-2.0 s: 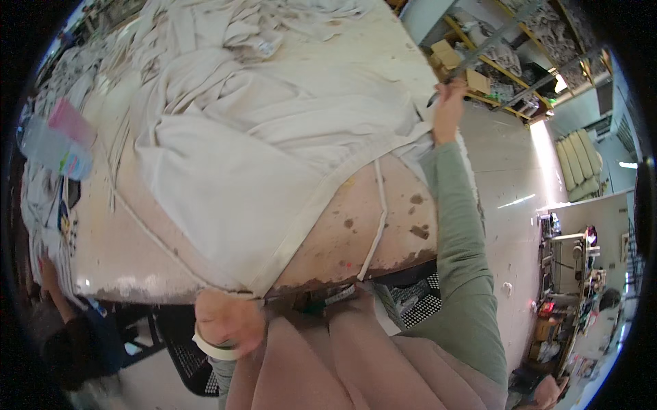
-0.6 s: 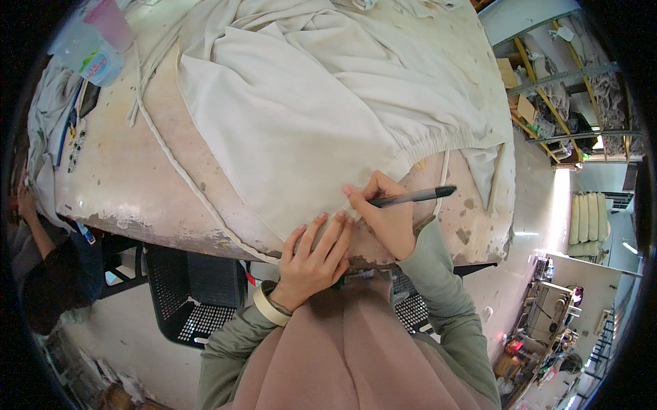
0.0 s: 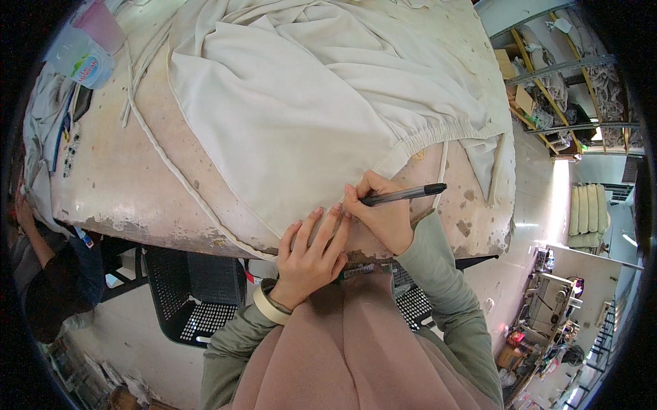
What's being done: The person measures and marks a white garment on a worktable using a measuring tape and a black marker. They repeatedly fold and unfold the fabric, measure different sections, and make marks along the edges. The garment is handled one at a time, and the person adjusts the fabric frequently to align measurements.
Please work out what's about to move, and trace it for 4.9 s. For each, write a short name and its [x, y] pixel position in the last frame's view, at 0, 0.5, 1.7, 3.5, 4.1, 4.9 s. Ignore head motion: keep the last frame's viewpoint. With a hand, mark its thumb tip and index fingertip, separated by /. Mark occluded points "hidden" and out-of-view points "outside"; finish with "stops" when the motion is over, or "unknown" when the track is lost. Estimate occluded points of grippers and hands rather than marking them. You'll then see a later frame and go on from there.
black marker pen: [403, 194] [406, 191] [413, 174] [409, 185] [411, 172] [412, 177]
left hand: [332, 246]/[343, 216] [334, 245]/[344, 214] [333, 246]/[345, 215] [336, 249]/[351, 214] [339, 241]/[352, 206] [336, 244]/[353, 214]
right hand: [345, 189]/[360, 198] [346, 185]/[362, 198] [362, 173]/[375, 188] [358, 181]/[373, 194] [357, 169]/[368, 183] [362, 174]/[375, 193]

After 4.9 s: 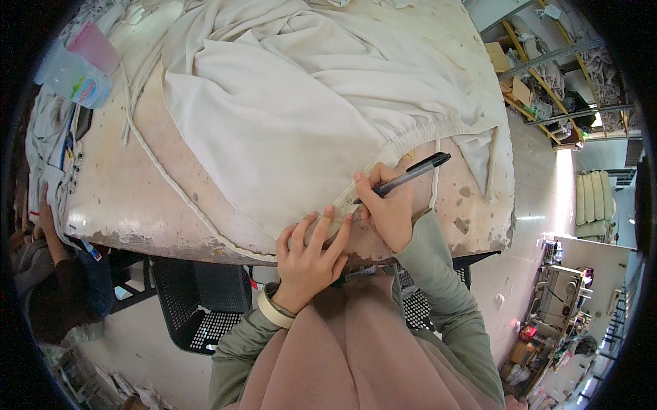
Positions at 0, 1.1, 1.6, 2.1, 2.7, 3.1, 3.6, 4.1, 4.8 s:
white garment with ties: [302, 111] [303, 112] [302, 113] [302, 113] [300, 113] [302, 115] [330, 103] [347, 106] [299, 112]
black marker pen: [403, 177] [392, 184] [392, 182] [397, 182] [396, 181] [408, 175] [372, 262] [450, 206] [500, 151]
left hand: [334, 248]/[348, 218] [340, 247]/[342, 225] [339, 246]/[342, 224] [339, 247]/[343, 224] [339, 247]/[342, 225] [337, 248]/[341, 224] [384, 289]/[375, 257] [338, 252]/[328, 207] [119, 222]/[103, 233]
right hand: [354, 178]/[368, 195] [344, 190]/[359, 200] [347, 187]/[362, 196] [350, 186]/[362, 194] [352, 184]/[366, 196] [362, 176]/[369, 193] [325, 221]/[344, 216] [411, 170]/[407, 170] [491, 145]/[498, 135]

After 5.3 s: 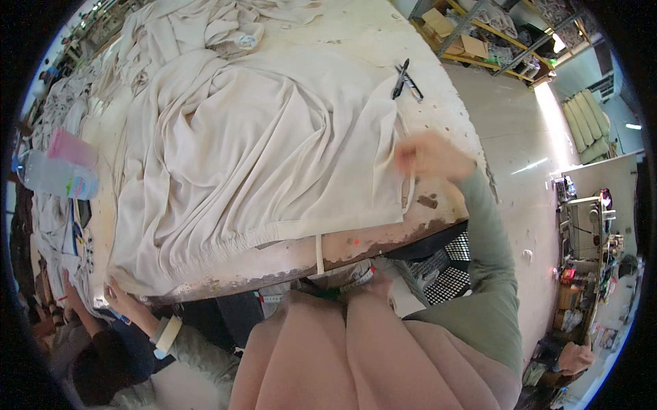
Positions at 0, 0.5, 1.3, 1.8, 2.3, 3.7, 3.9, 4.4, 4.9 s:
white garment with ties: [257, 159] [236, 166] [252, 168] [228, 158] [225, 168] [205, 157] [204, 165] [239, 163] [258, 86]
left hand: [109, 278]/[107, 280] [58, 264]/[54, 265] [221, 226]/[219, 215] [247, 254]/[240, 244] [160, 283]/[156, 273] [219, 220]/[193, 211] [230, 247]/[206, 235] [178, 283]/[171, 265] [131, 194]/[131, 178]
right hand: [407, 176]/[400, 156] [376, 241]/[372, 225] [350, 247]/[335, 235] [233, 246]/[230, 230] [371, 214]/[371, 204] [239, 225]/[216, 196] [249, 182]/[231, 172] [397, 146]/[381, 127] [425, 93]/[415, 79]

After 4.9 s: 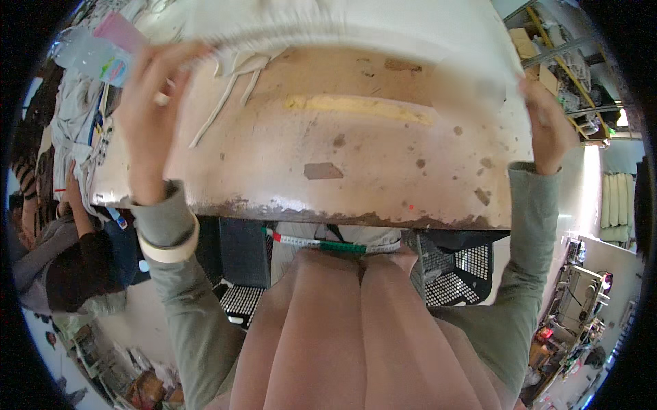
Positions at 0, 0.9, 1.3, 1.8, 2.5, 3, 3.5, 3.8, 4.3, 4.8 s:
white garment with ties: [359, 20] [355, 112] stops
multicolored measuring tape: [339, 246] [286, 254] [355, 227] [326, 258] [354, 200] [383, 197] [361, 196] [394, 197] [392, 203] [385, 240]
left hand: [186, 72]/[197, 51] [289, 258]/[288, 246] [254, 250]/[254, 247] [319, 272]/[313, 261] [236, 219]/[235, 216] [258, 216]/[260, 203] [266, 210]/[260, 201] [258, 209]/[253, 199] [253, 210]/[245, 203] [229, 243]/[218, 231]
right hand: [523, 98]/[522, 81] [301, 264]/[297, 238] [452, 206]/[454, 202] [335, 271]/[323, 236] [501, 182]/[503, 184] [534, 172]/[535, 171] [423, 199]/[416, 178] [487, 200]/[481, 184] [475, 201]/[476, 194] [469, 225]/[466, 211]

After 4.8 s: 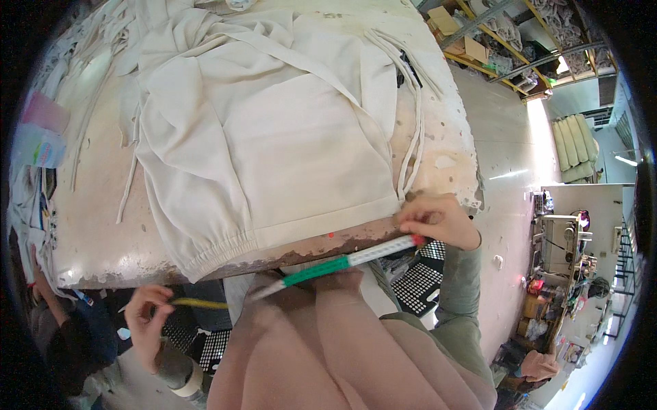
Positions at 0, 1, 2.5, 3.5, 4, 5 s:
multicolored measuring tape: [318, 270] [269, 293] [187, 261] [297, 232] [297, 245] [299, 243]
left hand: [175, 308]/[162, 299] [185, 274]/[179, 268] [175, 262]/[166, 255] [175, 259]/[170, 261] [175, 263]/[164, 265] [174, 262]/[164, 266]
right hand: [406, 230]/[399, 217] [383, 219]/[379, 208] [193, 258]/[201, 256] [402, 208]/[396, 201] [394, 222]/[392, 215] [400, 221]/[396, 211]

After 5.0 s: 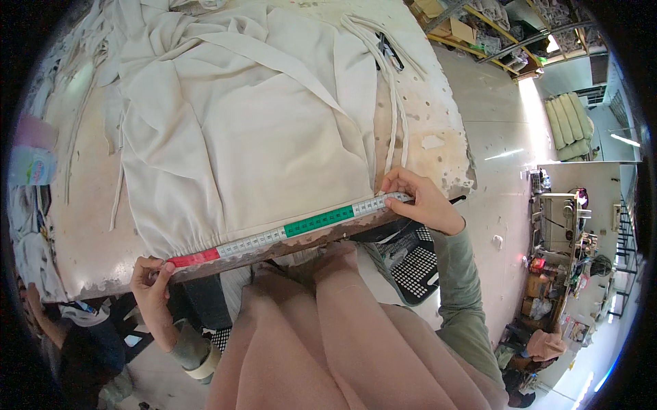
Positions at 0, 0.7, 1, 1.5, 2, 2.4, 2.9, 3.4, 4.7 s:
white garment with ties: [246, 128] [245, 135] [241, 129] [214, 149] [215, 146] [207, 139] [181, 162] [185, 165] [163, 145]
multicolored measuring tape: [287, 231] [260, 283] [267, 279] stops
left hand: [168, 261]/[160, 266] [186, 311]/[174, 294] [349, 232]/[361, 193] [277, 267]/[293, 240] [275, 266]/[287, 241] [167, 262]/[166, 246] [86, 290]/[87, 278] [97, 278]/[103, 268] [203, 113]/[218, 117]
right hand: [389, 202]/[384, 191] [366, 173]/[376, 163] [326, 96]/[330, 67] [333, 84]/[322, 77] [280, 76]/[274, 71] [291, 172]/[273, 158] [368, 91]/[350, 78] [298, 66]/[298, 62] [229, 109]/[227, 86]

